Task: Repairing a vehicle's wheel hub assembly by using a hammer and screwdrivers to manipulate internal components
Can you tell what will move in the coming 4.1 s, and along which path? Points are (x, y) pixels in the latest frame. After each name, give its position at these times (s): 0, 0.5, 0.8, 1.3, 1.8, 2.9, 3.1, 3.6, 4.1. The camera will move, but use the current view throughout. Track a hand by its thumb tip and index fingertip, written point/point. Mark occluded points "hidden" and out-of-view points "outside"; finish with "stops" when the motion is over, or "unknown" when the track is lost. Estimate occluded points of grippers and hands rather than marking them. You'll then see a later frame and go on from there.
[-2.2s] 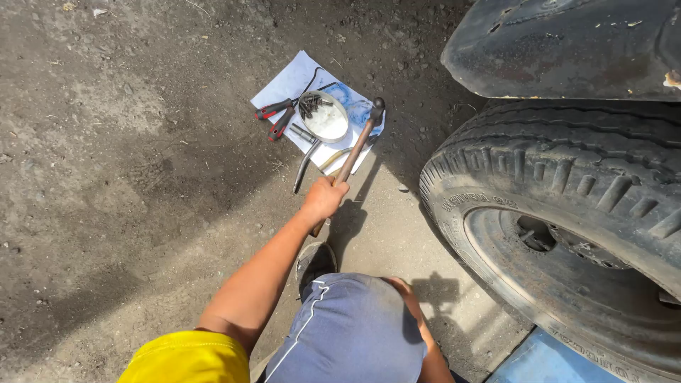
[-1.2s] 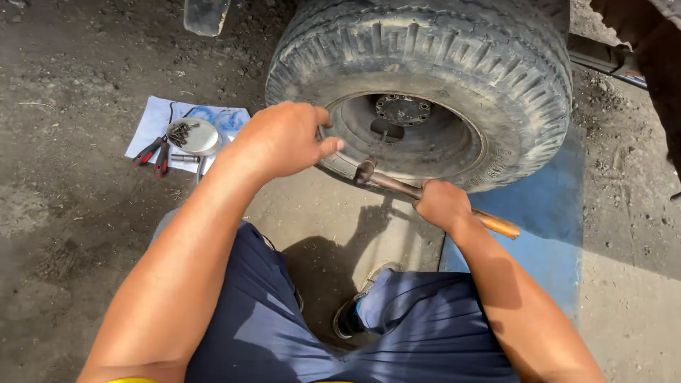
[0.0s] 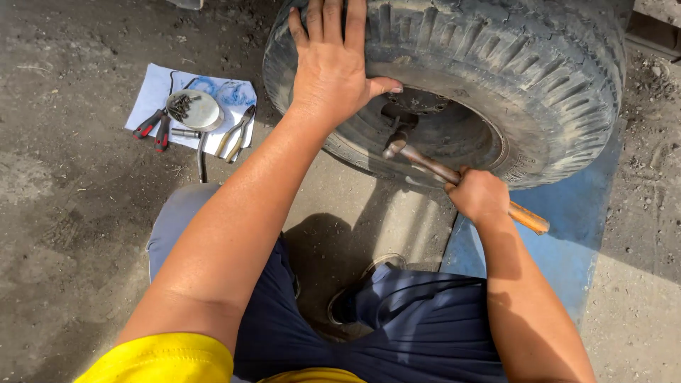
ball-peen hammer with orange handle: (460, 183) (600, 198) (612, 148) (540, 96) (459, 135) (474, 216) (460, 211) (455, 175) (454, 173)
left hand: (403, 89)/outside (383, 36)/outside (366, 19)/outside (263, 58)/(258, 47) (270, 53)/(270, 78) (384, 32)/outside (394, 38)/outside (388, 39)/outside (388, 38)/outside
right hand: (453, 185)/(460, 186) (564, 195)/(602, 171) (577, 146)/(588, 170) (532, 80)/(553, 50) (453, 141)/(432, 89) (462, 220)/(478, 224) (463, 221)/(463, 221) (451, 182)/(467, 181) (447, 181)/(465, 178)

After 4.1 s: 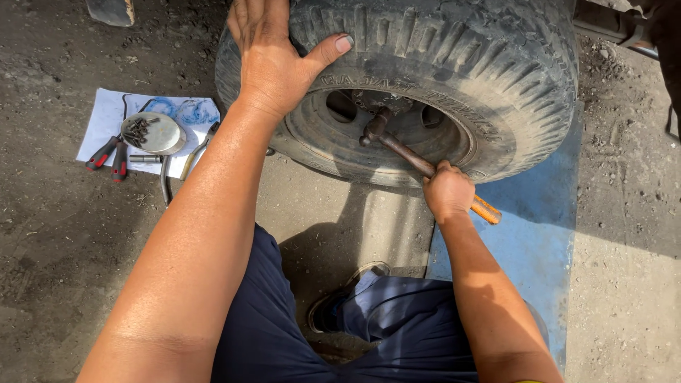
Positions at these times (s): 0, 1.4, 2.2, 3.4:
ball-peen hammer with orange handle: (431, 171) (428, 168) (405, 204) (423, 178)
right hand: (425, 180)/(442, 175) (432, 181)/(439, 179) (420, 201)/(422, 197) (430, 185)/(433, 182)

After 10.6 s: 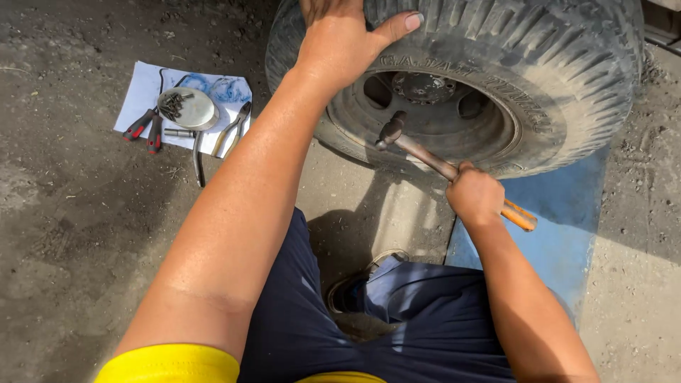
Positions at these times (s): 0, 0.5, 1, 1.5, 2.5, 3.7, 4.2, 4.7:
ball-peen hammer with orange handle: (453, 176) (394, 190) (362, 229) (369, 215) (347, 177) (337, 155) (336, 144) (339, 122)
left hand: (412, 23)/outside (408, 17)/outside (401, 20)/outside (413, 27)/outside (429, 32)/outside (424, 33)/outside (412, 35)/outside (410, 33)/outside
right hand: (459, 184)/(464, 180) (382, 203)/(387, 202) (349, 224)/(353, 231) (363, 202)/(362, 204) (348, 168)/(348, 166) (332, 137)/(327, 140) (332, 134)/(317, 140) (332, 110)/(322, 115)

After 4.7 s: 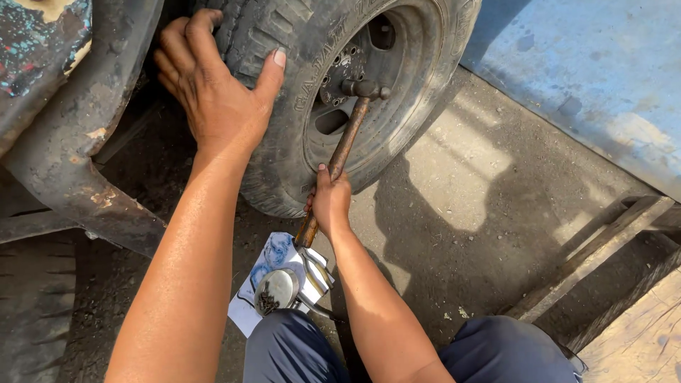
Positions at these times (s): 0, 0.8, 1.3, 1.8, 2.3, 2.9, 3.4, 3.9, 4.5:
ball-peen hammer with orange handle: (337, 163) (351, 164) (538, 180) (371, 154) (530, 169) (355, 161) (522, 191) (365, 169) (349, 164)
left hand: (278, 60)/(218, 23) (277, 58)/(219, 21) (272, 57)/(210, 18) (271, 56)/(191, 14) (271, 55)/(218, 21) (271, 52)/(192, 11) (268, 54)/(191, 16) (270, 53)/(192, 10) (276, 54)/(217, 25)
right hand: (323, 164)/(324, 176) (336, 165)/(335, 178) (499, 167)/(488, 173) (352, 160)/(350, 172) (489, 160)/(480, 167) (335, 167)/(336, 176) (484, 170)/(470, 174) (346, 171)/(347, 181) (330, 171)/(334, 183)

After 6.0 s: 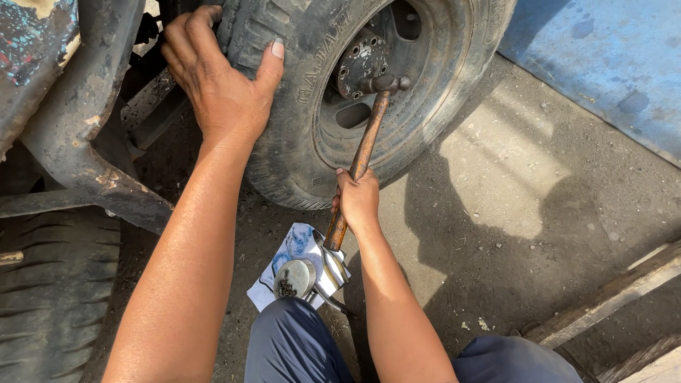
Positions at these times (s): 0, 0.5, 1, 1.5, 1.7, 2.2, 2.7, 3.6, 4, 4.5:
ball-peen hammer with orange handle: (361, 162) (386, 180) (375, 261) (332, 263) (324, 272) (321, 256) stops
hook pick with red and black handle: hidden hidden hidden (275, 311) (275, 311) (280, 312) (286, 318) (250, 353) (369, 315) (447, 156)
hook pick with red and black handle: hidden hidden (299, 312) (299, 312) (299, 312) (297, 309) (300, 318) (267, 340) (380, 280) (480, 71)
left hand: (274, 48)/(217, 16) (288, 54)/(209, 21) (269, 108)/(262, 93) (314, 361)/(314, 360) (310, 354)/(311, 355) (306, 313)/(287, 321) (307, 320)/(304, 328) (287, 339)/(275, 354) (483, 331)/(451, 341) (471, 149)/(476, 162)
right hand: (339, 168)/(348, 178) (366, 201)/(373, 202) (370, 273)/(375, 277) (338, 278)/(344, 276) (330, 289)/(339, 284) (353, 275)/(358, 261) (481, 230)/(490, 226) unknown

